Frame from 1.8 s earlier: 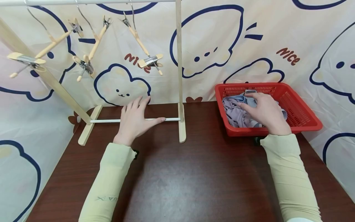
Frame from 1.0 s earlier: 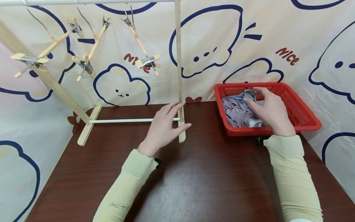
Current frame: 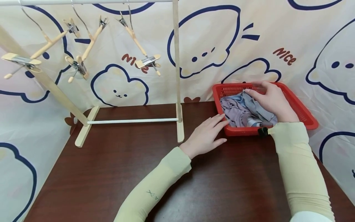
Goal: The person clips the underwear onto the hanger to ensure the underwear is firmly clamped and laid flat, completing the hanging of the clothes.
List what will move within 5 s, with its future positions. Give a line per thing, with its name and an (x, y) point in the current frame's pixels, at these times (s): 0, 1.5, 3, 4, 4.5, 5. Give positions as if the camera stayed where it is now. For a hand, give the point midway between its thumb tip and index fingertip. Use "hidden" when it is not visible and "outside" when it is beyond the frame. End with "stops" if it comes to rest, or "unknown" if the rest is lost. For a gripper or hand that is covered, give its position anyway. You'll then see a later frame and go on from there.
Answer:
lavender underwear: (237, 113) (236, 113) (238, 107) (234, 105) (229, 107) (224, 112)
left hand: (223, 130) (228, 129) (228, 128) (217, 112) (211, 109) (207, 112)
right hand: (245, 85) (234, 105) (240, 87) (231, 77) (220, 84) (219, 91)

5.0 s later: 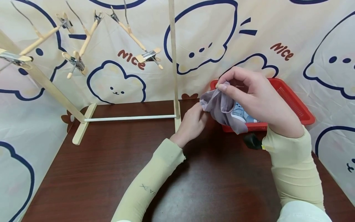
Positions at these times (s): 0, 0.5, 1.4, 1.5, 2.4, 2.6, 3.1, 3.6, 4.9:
lavender underwear: (222, 109) (215, 111) (203, 127) (202, 128) (200, 143) (191, 158) (171, 172) (169, 170) (160, 148)
left hand: (205, 109) (189, 99) (165, 116) (164, 121) (193, 176) (182, 177) (142, 179) (158, 145) (130, 118)
right hand: (216, 86) (224, 80) (220, 91) (220, 93) (193, 90) (168, 100) (165, 116) (180, 124) (180, 112)

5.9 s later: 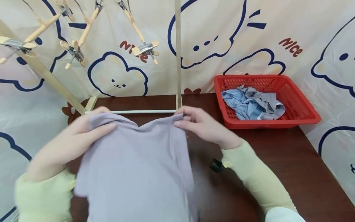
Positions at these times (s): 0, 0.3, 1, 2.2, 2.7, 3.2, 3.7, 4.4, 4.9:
lavender underwear: (139, 173) (154, 176) (153, 171) stops
right hand: (172, 125) (173, 130) (171, 134) (165, 169) (168, 165) (167, 138) (176, 108) (175, 78) (173, 64)

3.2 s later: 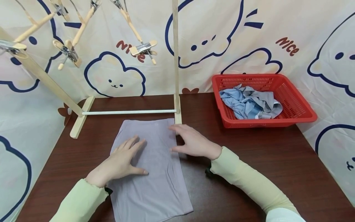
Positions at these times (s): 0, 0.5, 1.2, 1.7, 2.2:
left hand: (143, 155) (140, 149) (136, 148) (130, 136) (119, 117)
right hand: (166, 139) (174, 108) (173, 77) (171, 64) (171, 65)

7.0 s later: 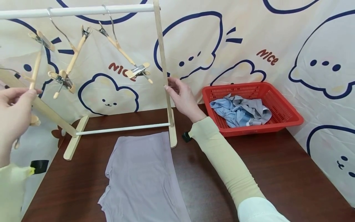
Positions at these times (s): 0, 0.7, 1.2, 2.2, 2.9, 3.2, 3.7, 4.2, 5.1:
wooden clip hanger: (33, 81) (64, 112) (87, 120) (115, 123) (141, 129) (150, 129) (154, 134) (155, 136) (171, 157)
left hand: (29, 90) (62, 117) (83, 126) (111, 130) (136, 138) (142, 146) (150, 145) (153, 150) (147, 162)
right hand: (162, 83) (162, 83) (166, 83) (145, 112) (136, 136) (140, 139) (149, 136) (150, 137) (166, 158)

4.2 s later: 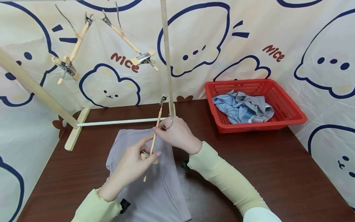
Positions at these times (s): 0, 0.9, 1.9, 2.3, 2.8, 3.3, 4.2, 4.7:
wooden clip hanger: (156, 131) (171, 152) (174, 162) (177, 162) (185, 159) (181, 163) (182, 162) (183, 162)
left hand: (154, 144) (148, 156) (148, 164) (149, 170) unknown
right hand: (151, 131) (166, 153) (170, 165) (174, 166) (180, 162) (176, 165) (181, 165) (196, 162)

